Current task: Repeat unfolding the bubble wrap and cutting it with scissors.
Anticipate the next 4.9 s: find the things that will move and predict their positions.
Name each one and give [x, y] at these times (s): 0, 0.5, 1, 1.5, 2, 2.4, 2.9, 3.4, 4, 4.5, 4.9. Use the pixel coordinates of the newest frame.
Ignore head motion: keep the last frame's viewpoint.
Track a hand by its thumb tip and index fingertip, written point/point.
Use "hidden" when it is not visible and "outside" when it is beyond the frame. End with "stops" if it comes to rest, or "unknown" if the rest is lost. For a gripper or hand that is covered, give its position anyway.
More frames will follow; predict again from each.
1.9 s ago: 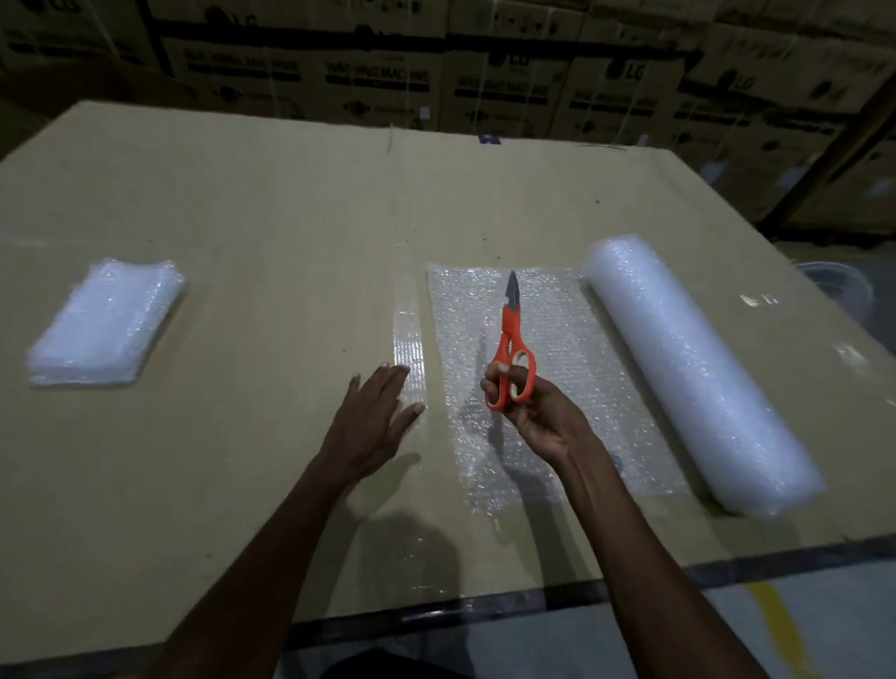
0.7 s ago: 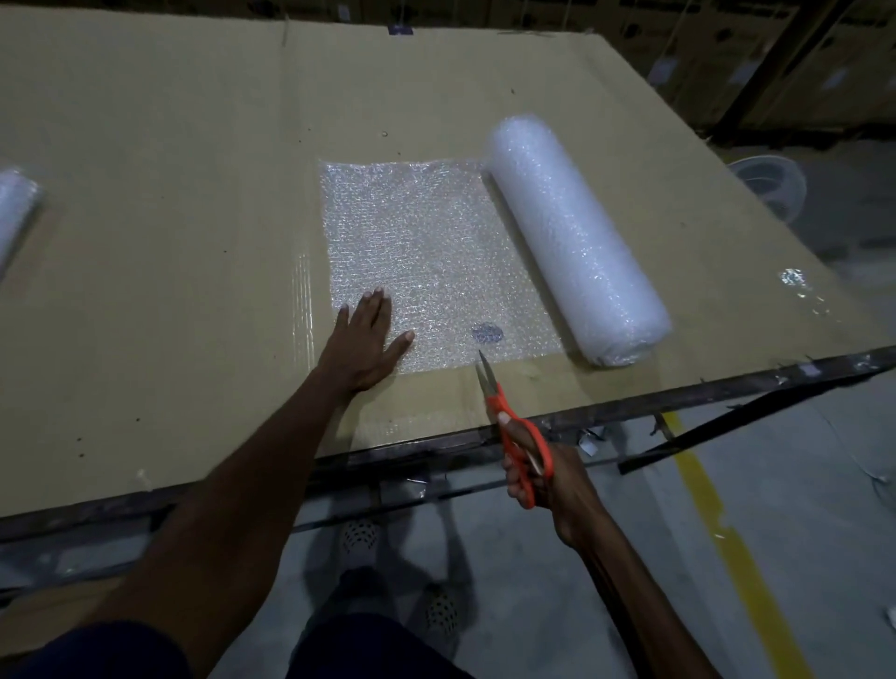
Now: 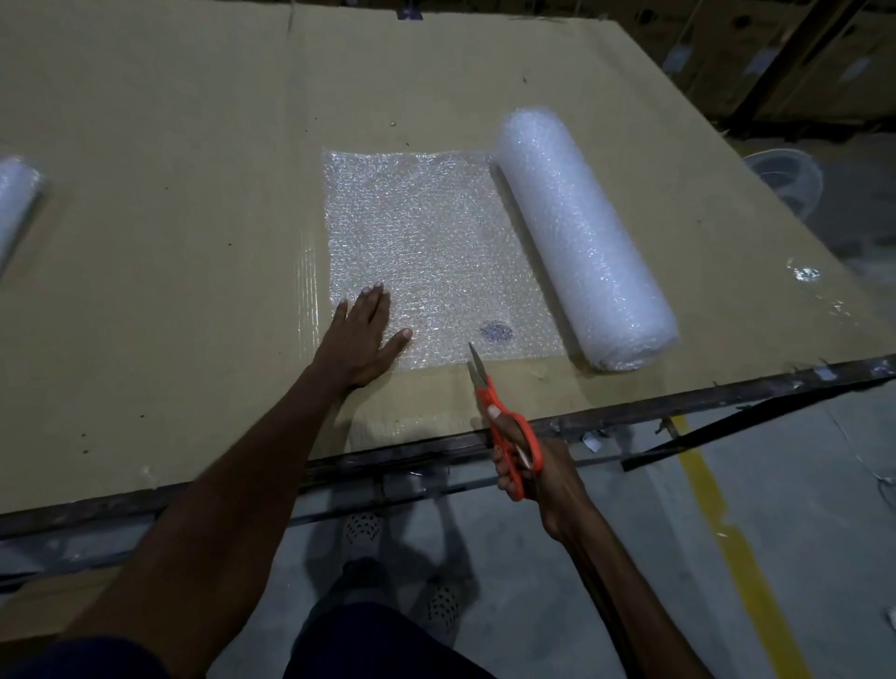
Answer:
orange-handled scissors: [498, 417] [492, 420] [489, 408] [487, 396] [481, 377] [478, 369] [473, 357] [471, 348] [467, 334] [461, 323] [456, 311]
left hand: [405, 332]/[384, 294] [405, 334]/[384, 295] [405, 334]/[383, 296] [405, 333]/[382, 296] [404, 335]/[383, 296] [404, 336]/[382, 297] [404, 336]/[382, 298] [403, 336]/[381, 298] [411, 294]/[387, 260] [409, 286]/[392, 256] [408, 286]/[391, 255]
right hand: [484, 411]/[481, 435] [471, 430]/[480, 451] [468, 416]/[478, 443] [465, 402]/[473, 430] [459, 381]/[475, 413] [455, 371]/[472, 404] [452, 360]/[473, 396] [446, 353]/[465, 386] [443, 339]/[458, 365] [439, 334]/[456, 365] [439, 323]/[455, 348]

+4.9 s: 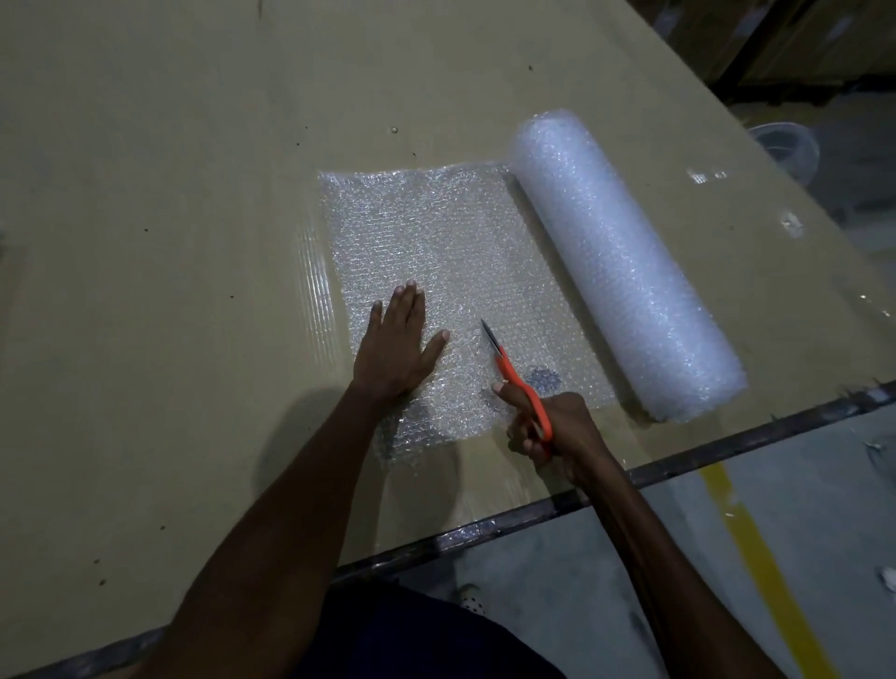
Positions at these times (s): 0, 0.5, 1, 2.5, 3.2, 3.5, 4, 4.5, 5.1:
orange-handled scissors: [514, 377] [509, 372] [507, 364] [490, 326] [485, 311] [480, 301] [481, 299] [478, 297] [472, 286]
left hand: [442, 333]/[416, 294] [442, 332]/[414, 292] [427, 301]/[401, 266] [425, 303]/[400, 264] [425, 303]/[401, 263] [425, 302]/[401, 263] [424, 303]/[401, 263] [428, 304]/[398, 262] [413, 256]/[390, 225]
right hand: [495, 391]/[517, 421] [490, 386]/[505, 412] [488, 377]/[503, 404] [473, 338]/[497, 368] [465, 323]/[485, 351] [461, 310]/[481, 342] [459, 308]/[476, 338] [461, 307]/[476, 338] [457, 294]/[471, 331]

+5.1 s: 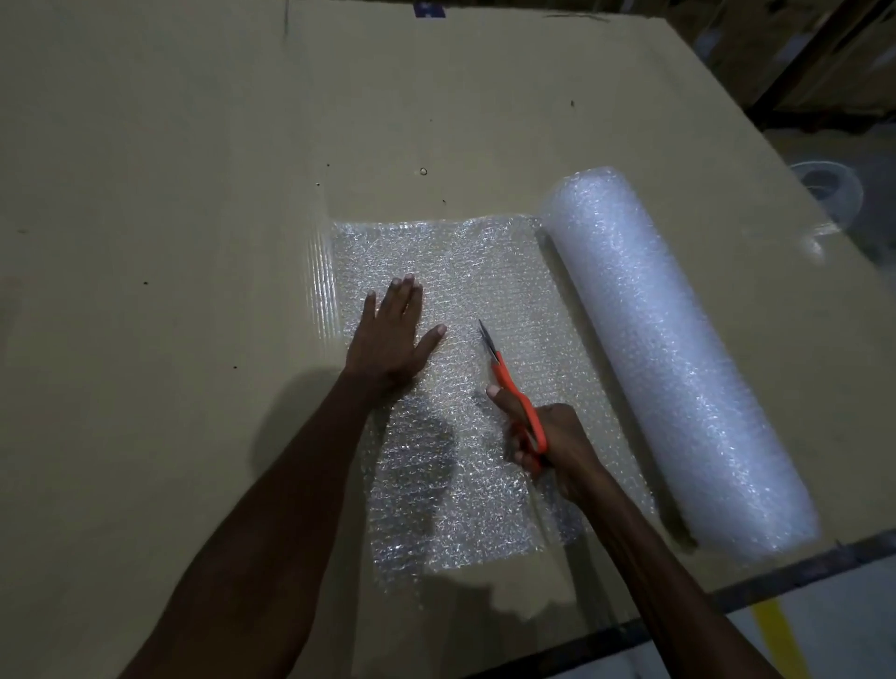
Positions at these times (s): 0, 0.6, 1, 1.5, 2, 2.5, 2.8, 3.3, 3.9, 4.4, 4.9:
orange-handled scissors: [508, 382] [506, 377] [503, 368] [497, 349] [492, 338] [489, 332] [486, 329] [479, 313] [479, 310] [472, 298] [469, 296]
left hand: [439, 327]/[415, 286] [438, 329]/[412, 287] [435, 329]/[410, 287] [435, 333]/[410, 290] [435, 336]/[407, 296] [434, 339]/[406, 299] [432, 341]/[405, 300] [433, 344]/[407, 303] [428, 318]/[398, 287] [413, 309]/[386, 278] [412, 313]/[384, 275]
right hand: [490, 393]/[503, 432] [489, 390]/[503, 420] [482, 377]/[499, 411] [477, 359]/[494, 396] [470, 347]/[487, 380] [468, 343]/[488, 376] [466, 339]/[485, 369] [459, 319]/[472, 349] [459, 317]/[476, 349] [453, 307]/[474, 337] [451, 304]/[467, 334]

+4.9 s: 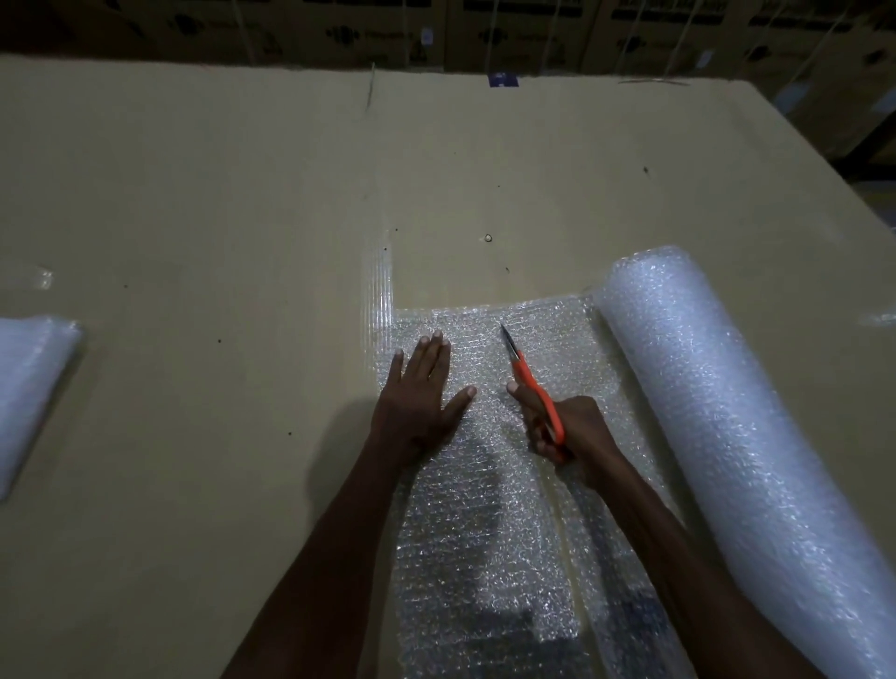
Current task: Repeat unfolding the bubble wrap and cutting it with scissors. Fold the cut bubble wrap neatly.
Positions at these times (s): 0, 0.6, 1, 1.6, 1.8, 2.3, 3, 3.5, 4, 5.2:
orange-handled scissors: [531, 381] [523, 369] [519, 365] [514, 358] [517, 370] [511, 463] [492, 464] [497, 474] stops
cut strip of bubble wrap: [469, 483] [469, 483] [469, 483] [469, 483] [461, 509] [371, 612] outside outside [225, 641] outside
left hand: [469, 389]/[443, 345] [466, 398]/[439, 351] [465, 399]/[437, 354] [464, 403]/[437, 356] [459, 411]/[431, 363] [393, 452]/[374, 391] [411, 611]/[390, 521] [364, 642]/[339, 568] [279, 594]/[280, 506] outside/[291, 674]
right hand: [512, 389]/[526, 421] [498, 378]/[518, 410] [496, 376]/[513, 405] [493, 369]/[513, 398] [491, 378]/[513, 416] [510, 496]/[546, 535] [508, 531]/[513, 519] [387, 614]/[411, 567] [335, 596]/[371, 508] outside/[373, 670]

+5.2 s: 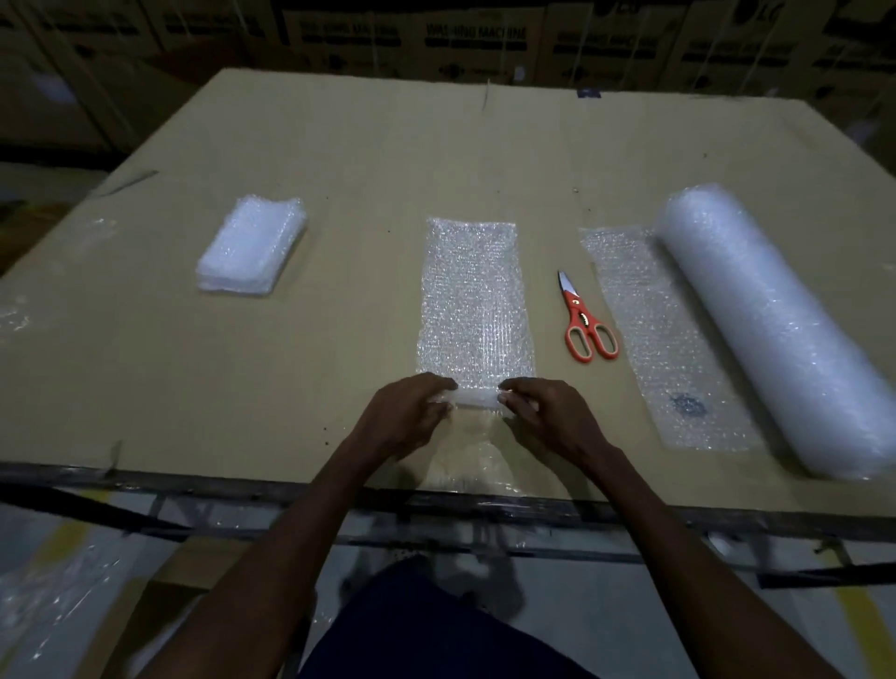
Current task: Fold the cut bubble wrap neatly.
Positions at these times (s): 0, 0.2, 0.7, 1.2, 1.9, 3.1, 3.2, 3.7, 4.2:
cut strip of bubble wrap: [475, 322] [470, 306] [464, 262] [468, 263] [466, 249] [465, 251] [465, 252] [460, 257] [461, 240]
left hand: [445, 406]/[450, 384] [441, 361]/[441, 366] [433, 250]/[436, 245] [429, 227]/[428, 227] [441, 234]/[441, 227] [455, 300]/[452, 291] [453, 303]/[451, 294] [431, 305]/[446, 297] [428, 240]/[423, 227]
right hand: [503, 396]/[501, 389] [514, 368]/[509, 354] [514, 252]/[512, 248] [510, 233]/[510, 231] [488, 224]/[490, 224] [476, 303]/[484, 298] [477, 310]/[483, 302] [495, 300]/[491, 299] [502, 240]/[505, 234]

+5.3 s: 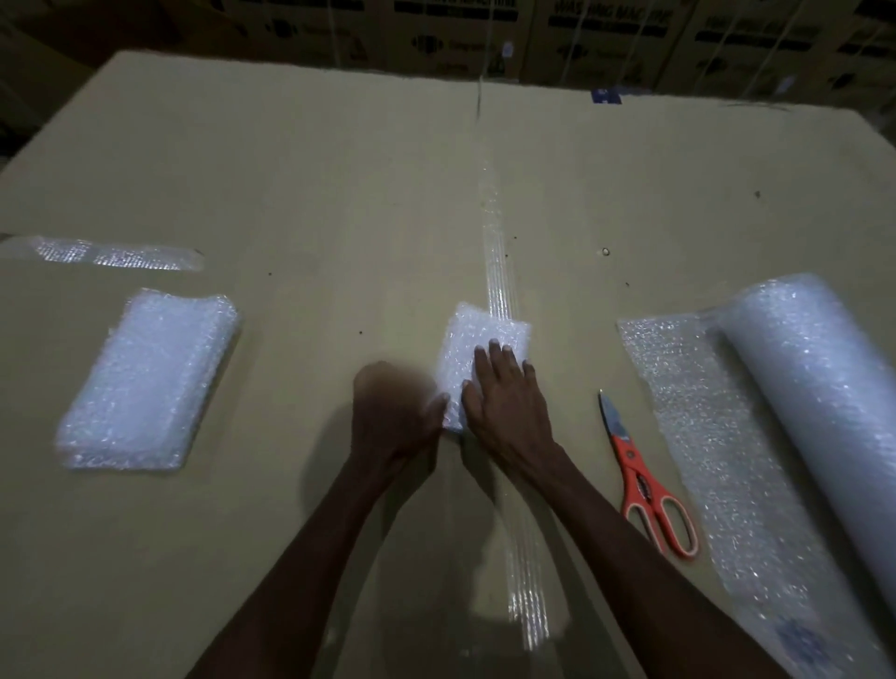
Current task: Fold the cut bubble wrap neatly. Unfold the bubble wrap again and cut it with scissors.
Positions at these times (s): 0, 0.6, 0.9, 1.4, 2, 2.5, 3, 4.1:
cut strip of bubble wrap: [480, 367] [477, 376] [474, 379] [473, 411] [341, 464] [148, 354] [144, 363] [132, 377]
left hand: [437, 393]/[424, 397] [442, 378]/[425, 354] [442, 381]/[425, 360] [444, 410]/[451, 405] [308, 454]/[311, 453] [98, 353]/[104, 349] [103, 350]/[96, 341] [98, 364]/[126, 309]
right hand: [470, 382]/[482, 353] [513, 362]/[523, 356] [490, 367]/[496, 364] [495, 404]/[501, 388] [379, 476]/[394, 457] [179, 361]/[209, 348] [170, 354]/[198, 347] [166, 372]/[202, 318]

